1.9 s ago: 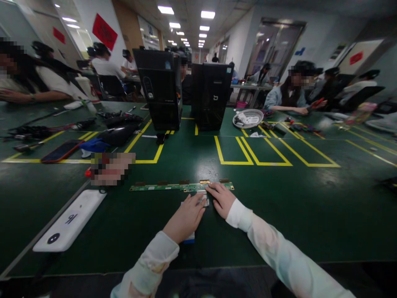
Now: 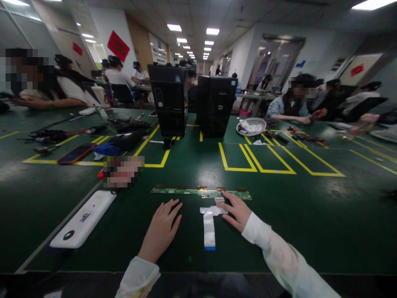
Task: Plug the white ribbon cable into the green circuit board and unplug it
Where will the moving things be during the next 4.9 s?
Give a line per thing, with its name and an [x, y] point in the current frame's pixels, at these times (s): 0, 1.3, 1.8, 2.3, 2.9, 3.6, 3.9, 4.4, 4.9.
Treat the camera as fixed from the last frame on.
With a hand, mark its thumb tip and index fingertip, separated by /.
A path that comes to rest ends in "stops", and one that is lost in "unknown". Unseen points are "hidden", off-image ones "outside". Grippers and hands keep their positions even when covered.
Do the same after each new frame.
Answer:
white ribbon cable with blue tip: [210, 219] [301, 196] [299, 192] [273, 184] [198, 199] [184, 226] stops
long green circuit board: [202, 193] [322, 199] [319, 194] [319, 194] [319, 194] [319, 194] [319, 194] [319, 194] [313, 202]
left hand: [179, 216]/[183, 204] [180, 216]/[183, 203] [180, 216]/[183, 204] [180, 215]/[183, 203] [171, 210]/[172, 201] [172, 211]/[172, 201] stops
right hand: [223, 215]/[217, 203] [314, 206]/[315, 204] [308, 198]/[315, 199] [284, 189]/[283, 185] [211, 197]/[206, 188] [201, 222]/[192, 208] [223, 205]/[220, 189] [314, 200]/[321, 201] [314, 223]/[328, 216]

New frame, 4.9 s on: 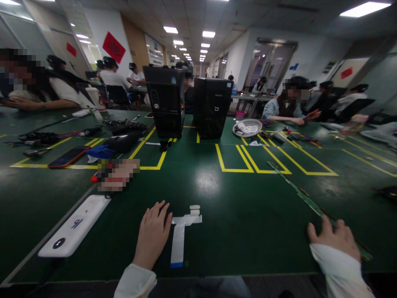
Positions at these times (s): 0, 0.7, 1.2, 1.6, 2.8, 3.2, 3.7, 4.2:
white ribbon cable with blue tip: [181, 229] [181, 229] [181, 229] [181, 229] [181, 229] [195, 217] [190, 216] [189, 212]
long green circuit board: [308, 202] [291, 199] [239, 191] [188, 193] [185, 193] stops
left hand: [171, 215]/[169, 204] [172, 215]/[168, 203] [171, 215]/[168, 204] [171, 215]/[169, 204] [175, 215]/[175, 203] [204, 227]/[201, 212] [214, 224]/[209, 208] [211, 221]/[210, 207]
right hand: [310, 222]/[323, 216] [324, 203]/[334, 205] [267, 196]/[271, 188] [216, 201]/[222, 190] [214, 210]/[210, 196] stops

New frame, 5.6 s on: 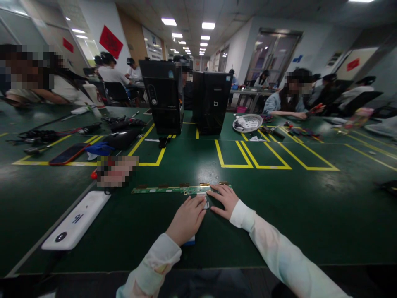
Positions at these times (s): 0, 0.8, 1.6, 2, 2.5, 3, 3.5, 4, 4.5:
white ribbon cable with blue tip: [198, 209] [190, 215] [254, 217] [302, 213] [303, 201] [303, 191] [289, 178] [273, 176] [201, 187]
long green circuit board: [182, 190] [182, 190] [243, 191] [299, 193] [310, 191] [321, 189] [309, 180] stops
left hand: [204, 211]/[208, 201] [162, 218]/[165, 205] stops
right hand: [211, 209]/[207, 192] [208, 210]/[202, 197] [266, 210]/[257, 203] [321, 216]/[311, 212] unknown

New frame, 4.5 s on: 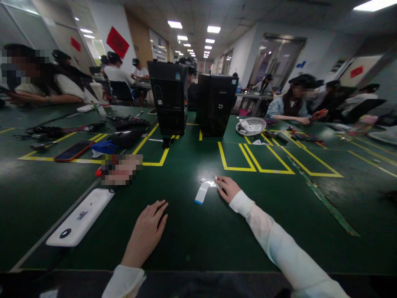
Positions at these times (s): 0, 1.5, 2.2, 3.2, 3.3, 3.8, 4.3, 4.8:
white ribbon cable with blue tip: [204, 188] [185, 218] stops
long green circuit board: [314, 187] [314, 187] hidden [294, 188] [289, 186] [228, 179] [193, 177] [193, 177]
right hand: [219, 189]/[214, 181] [300, 196]/[315, 195] unknown

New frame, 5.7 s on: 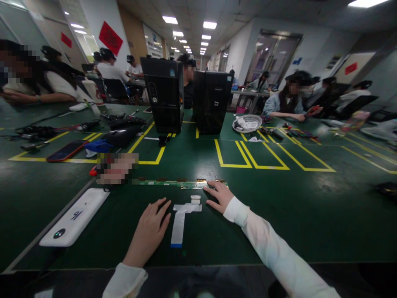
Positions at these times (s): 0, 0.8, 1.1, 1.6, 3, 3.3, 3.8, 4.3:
white ribbon cable with blue tip: [181, 215] [185, 203] [185, 203] [184, 203] [194, 203] [185, 209] stops
left hand: [170, 214]/[171, 202] [201, 213]/[201, 199] [202, 214]/[201, 199] [201, 213]/[201, 199] [199, 207]/[203, 196] [183, 211]/[187, 197] [165, 216]/[167, 203] [165, 215]/[167, 203]
right hand: [207, 202]/[203, 188] [206, 200]/[203, 189] [207, 202]/[203, 190] [207, 201]/[203, 190] [207, 203]/[203, 190] [207, 202]/[203, 190] [207, 201]/[202, 191] [202, 209]/[196, 196]

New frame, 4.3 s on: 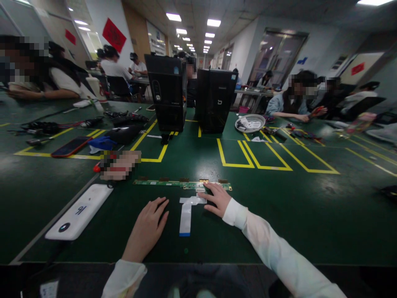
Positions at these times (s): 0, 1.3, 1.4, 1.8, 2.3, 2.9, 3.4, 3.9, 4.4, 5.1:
white ribbon cable with blue tip: [188, 207] hidden hidden hidden [309, 190] [294, 181] [292, 181] [262, 179] [209, 195] [182, 223]
long green circuit board: [183, 184] hidden hidden hidden [319, 185] [310, 179] stops

